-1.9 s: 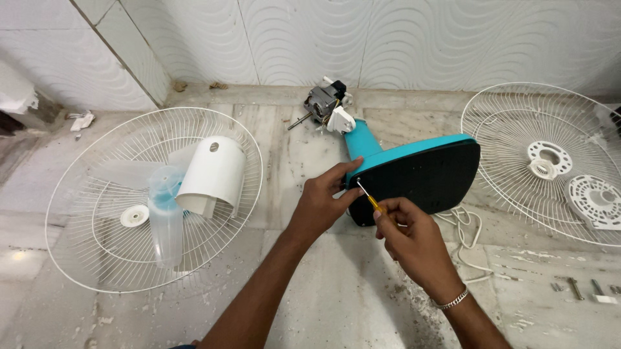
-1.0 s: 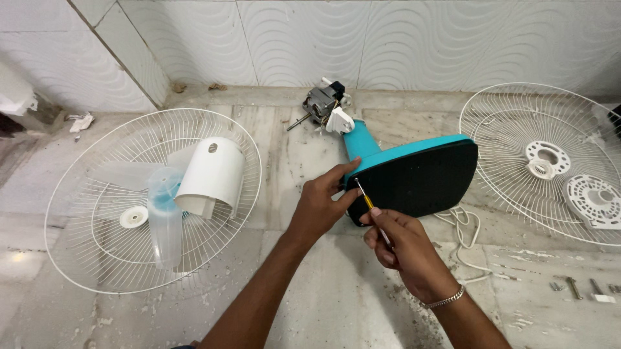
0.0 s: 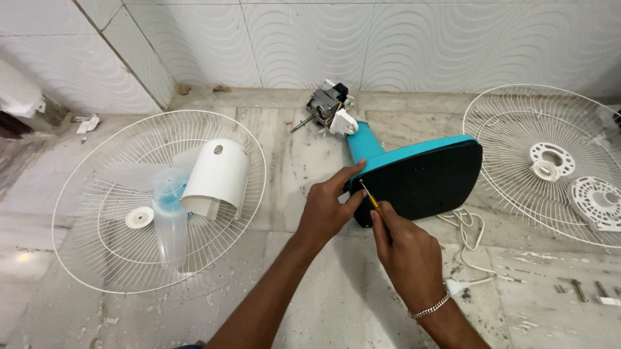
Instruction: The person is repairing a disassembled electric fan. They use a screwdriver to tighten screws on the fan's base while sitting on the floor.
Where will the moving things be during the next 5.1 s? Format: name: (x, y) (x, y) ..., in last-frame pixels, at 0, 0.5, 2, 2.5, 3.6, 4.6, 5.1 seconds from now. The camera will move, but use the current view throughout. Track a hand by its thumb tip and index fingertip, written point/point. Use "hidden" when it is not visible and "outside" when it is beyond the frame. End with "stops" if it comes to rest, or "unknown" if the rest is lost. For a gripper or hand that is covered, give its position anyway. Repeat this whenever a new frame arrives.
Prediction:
yellow-handled screwdriver: (374, 202) (381, 197) (378, 201) (391, 198) (385, 206) (385, 204) (381, 201)
right hand: (373, 219)/(382, 204) (393, 212)/(393, 194) (377, 209)/(384, 202) (390, 208)/(397, 197) (385, 214)/(389, 206) (390, 211)/(391, 209) (384, 208)/(383, 207)

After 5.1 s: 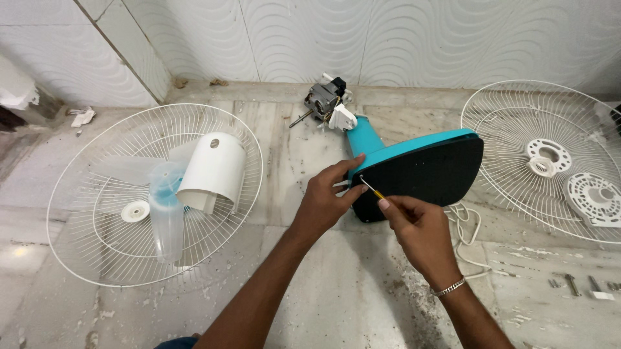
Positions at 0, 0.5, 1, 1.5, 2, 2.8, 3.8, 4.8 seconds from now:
right hand: (382, 203)/(381, 202) (381, 201)/(377, 202) (381, 201)/(377, 202) (377, 204)/(371, 205) (382, 207)/(388, 194) (383, 199)/(378, 211) (381, 202)/(371, 212) (387, 197)/(386, 199)

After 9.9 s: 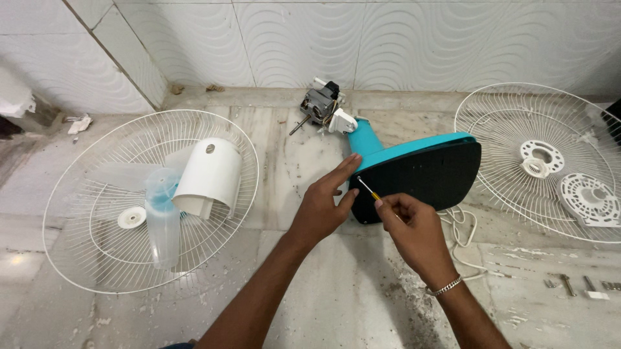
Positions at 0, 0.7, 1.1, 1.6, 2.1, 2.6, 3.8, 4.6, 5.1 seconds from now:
right hand: (379, 204)/(377, 210) (381, 199)/(369, 213) (376, 200)/(370, 202) (380, 204)/(385, 193) (385, 198)/(382, 207) (381, 200)/(380, 204) (376, 205)/(384, 203) (383, 198)/(380, 198) (378, 201)/(376, 205)

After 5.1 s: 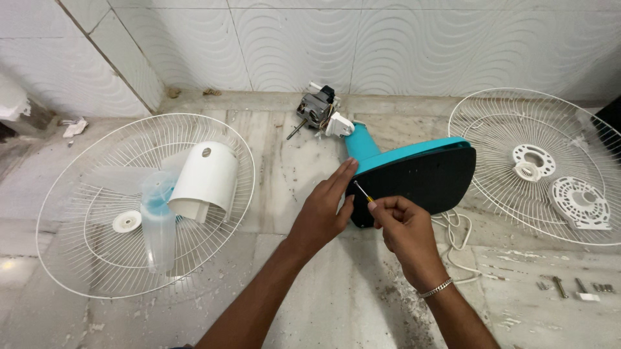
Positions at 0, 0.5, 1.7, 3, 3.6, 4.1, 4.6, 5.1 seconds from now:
right hand: (372, 205)/(371, 208) (377, 208)/(374, 211) (378, 201)/(381, 196) (375, 203)/(370, 206) (370, 207)/(377, 196) (375, 206)/(374, 213) stops

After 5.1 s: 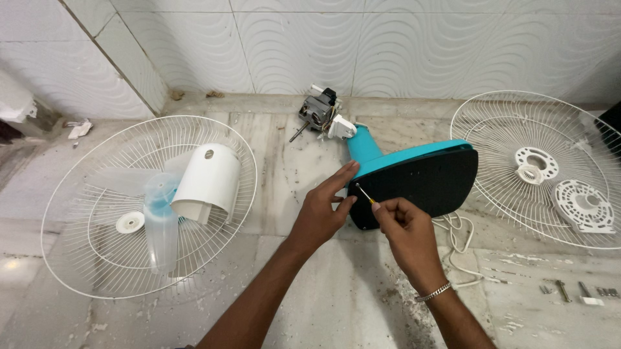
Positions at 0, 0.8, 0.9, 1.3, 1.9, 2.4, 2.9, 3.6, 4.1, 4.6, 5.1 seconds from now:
yellow-handled screwdriver: (373, 201) (372, 201) (372, 201) (374, 202) (373, 201) (374, 202) (373, 201) (367, 202) (386, 197) (375, 202) (376, 202)
right hand: (376, 208)/(374, 215) (375, 205)/(374, 215) (376, 207)/(375, 216) (374, 209)/(377, 213) (375, 212)/(380, 203) (374, 208)/(377, 210) (375, 208)/(377, 210) (368, 216)/(373, 208) (386, 202)/(390, 198) (378, 208)/(381, 209) (378, 208)/(382, 207)

